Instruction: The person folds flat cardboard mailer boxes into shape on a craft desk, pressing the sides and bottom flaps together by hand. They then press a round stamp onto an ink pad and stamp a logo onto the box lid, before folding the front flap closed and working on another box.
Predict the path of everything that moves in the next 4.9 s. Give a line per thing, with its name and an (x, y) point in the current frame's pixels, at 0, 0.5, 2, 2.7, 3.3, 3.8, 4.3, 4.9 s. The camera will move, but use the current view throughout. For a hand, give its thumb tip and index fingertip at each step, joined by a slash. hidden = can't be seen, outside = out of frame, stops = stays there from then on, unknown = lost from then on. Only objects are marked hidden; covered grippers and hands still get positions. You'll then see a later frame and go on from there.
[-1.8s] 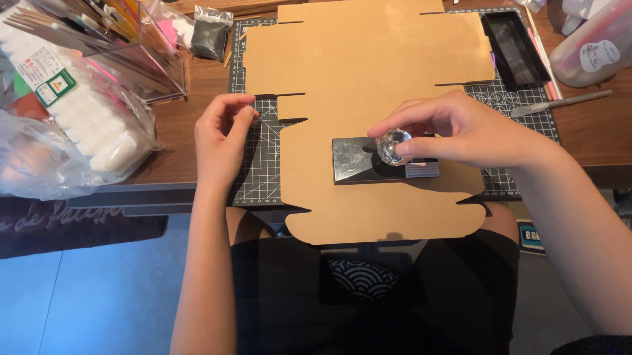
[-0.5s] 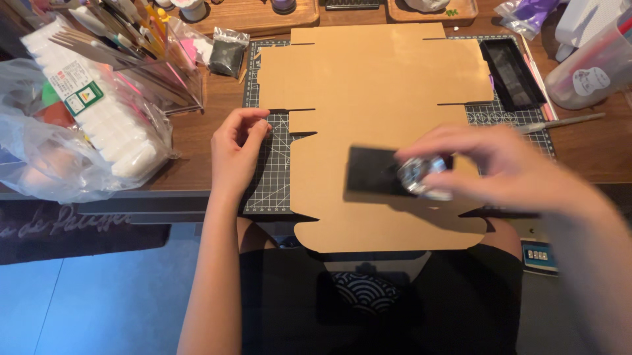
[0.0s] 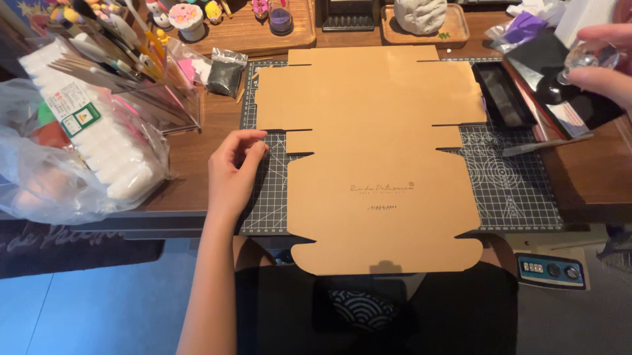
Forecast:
black stamp with crystal knob: (563, 81) (557, 83) (513, 80) (521, 79) stops
left hand: (261, 144)/(263, 135) (261, 138)/(264, 129) (262, 136)/(265, 129) (266, 135)/(269, 128) (306, 164)/(294, 138) (308, 166)/(296, 140) (312, 115)/(298, 112) (325, 88)/(284, 62)
right hand: (583, 77)/(589, 45) (563, 80)/(572, 50) (522, 61)/(539, 38) (472, 98)/(488, 70) (419, 136)/(420, 115) (418, 136)/(419, 116) (404, 105)/(413, 90) (415, 82)/(436, 63)

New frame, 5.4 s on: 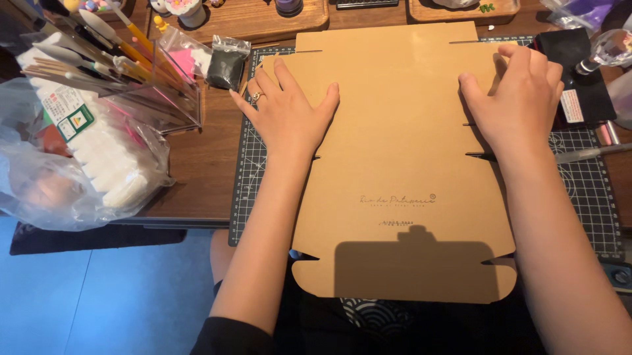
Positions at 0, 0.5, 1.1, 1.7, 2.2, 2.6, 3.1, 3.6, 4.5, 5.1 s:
flat cardboard mailer box with logo: (393, 154) (394, 153) (391, 140) (406, 126) (409, 128) (409, 130) (409, 130) (407, 131) (408, 131) (386, 139)
left hand: (334, 88)/(274, 61) (329, 96)/(284, 69) (258, 73)/(223, 36) (242, 56)/(250, 42) (242, 56)/(251, 40) (244, 57)/(251, 41) (245, 57)/(252, 40) (245, 60)/(252, 43) (245, 64)/(252, 49) (235, 89)/(236, 50)
right hand: (468, 82)/(504, 54) (502, 71)/(522, 46) (527, 56)/(554, 11) (624, 45)/(587, 10) (623, 39)/outside (623, 39)/(591, 2) (623, 39)/(591, 5) (619, 38)/(588, 9) (614, 38)/(583, 12) (521, 44)/(508, 28)

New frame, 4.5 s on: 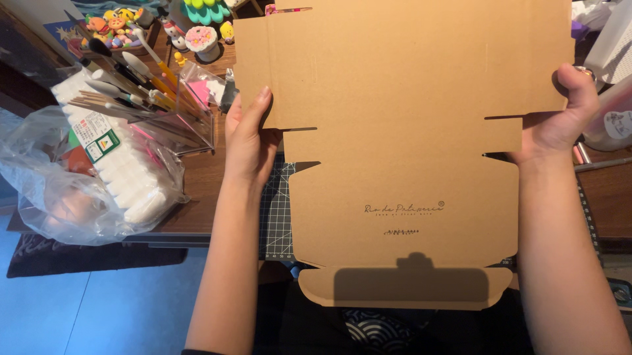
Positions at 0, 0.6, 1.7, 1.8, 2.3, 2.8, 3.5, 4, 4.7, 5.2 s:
flat cardboard mailer box with logo: (403, 148) (384, 156) (465, 130) (409, 149) (363, 181) (342, 120) (382, 178) (392, 170) (383, 163) (386, 164)
left hand: (263, 92)/(269, 79) (251, 113)/(253, 80) (541, 39)/outside (501, 94)/(474, 16) (369, 163)/(356, 120) (348, 31)/outside (316, 132)/(290, 90) (339, 131)/(326, 95) (297, 120)/(272, 82) (298, 134)/(282, 93)
right hand: (569, 70)/(543, 49) (496, 75)/(484, 61) (476, 48)/(420, 53) (516, 62)/(450, 69) (474, 134)/(476, 111) outside (336, 168)/(319, 146) (442, 122)/(450, 93) (470, 120)/(474, 92) (474, 127)/(473, 91)

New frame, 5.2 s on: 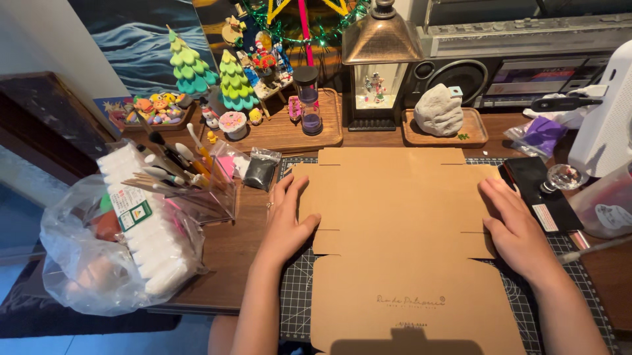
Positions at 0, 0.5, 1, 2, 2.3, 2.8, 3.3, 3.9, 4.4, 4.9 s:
left hand: (316, 217)/(303, 178) (309, 222)/(301, 183) (316, 213)/(306, 190) (319, 204)/(314, 181) (320, 185)/(316, 166) (338, 186)/(337, 169) (344, 184)/(338, 165) (345, 166)/(340, 141) (337, 182)/(339, 159) (341, 226)/(327, 176)
right hand: (487, 219)/(483, 184) (487, 226)/(485, 183) (479, 208)/(483, 186) (478, 210)/(479, 185) (471, 185)/(475, 168) (452, 189)/(445, 171) (437, 180)/(439, 160) (437, 166)/(439, 143) (447, 177)/(443, 153) (461, 220)/(458, 180)

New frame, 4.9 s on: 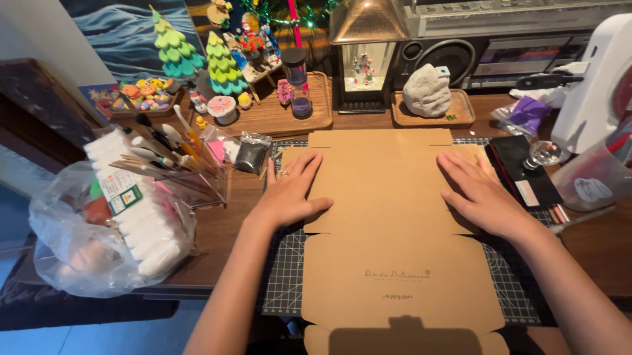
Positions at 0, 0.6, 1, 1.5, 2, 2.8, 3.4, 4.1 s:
flat cardboard mailer box with logo: (389, 232) (389, 230) (389, 230) (389, 228) (392, 226) (403, 229) (413, 224) (396, 213)
left hand: (330, 203)/(316, 155) (327, 187)/(314, 152) (328, 170)/(323, 144) (325, 148)/(318, 136) (326, 175)/(281, 139) (342, 175)/(290, 157) (335, 192)/(295, 175) (275, 150)/(296, 136)
right hand: (444, 195)/(442, 156) (444, 188)/(449, 145) (438, 166)/(441, 126) (430, 145)/(435, 121) (444, 162)/(432, 131) (442, 170)/(435, 140) (421, 188)/(411, 164) (356, 171)/(345, 146)

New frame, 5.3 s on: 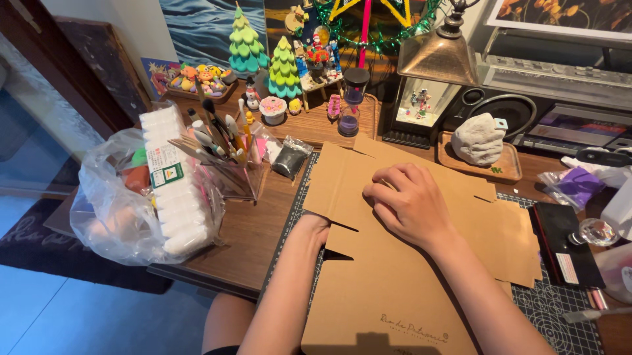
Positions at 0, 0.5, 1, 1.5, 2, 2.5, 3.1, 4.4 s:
flat cardboard mailer box with logo: (410, 268) (407, 272) (406, 271) (406, 272) (398, 285) (391, 307) (373, 297) (367, 275)
left hand: (339, 186)/(349, 184) (335, 186)/(345, 184) (340, 195)/(348, 192) (338, 195)/(348, 196) (285, 190)/(279, 188) (437, 267)/(445, 257) (414, 278)/(427, 240) (426, 248)/(428, 220)
right hand: (377, 202)/(372, 193) (388, 195)/(381, 182) (383, 198)/(380, 185) (382, 198)/(379, 187) (365, 209)/(367, 198) (452, 277)/(458, 276) (486, 267)/(490, 269) (479, 218)/(464, 209)

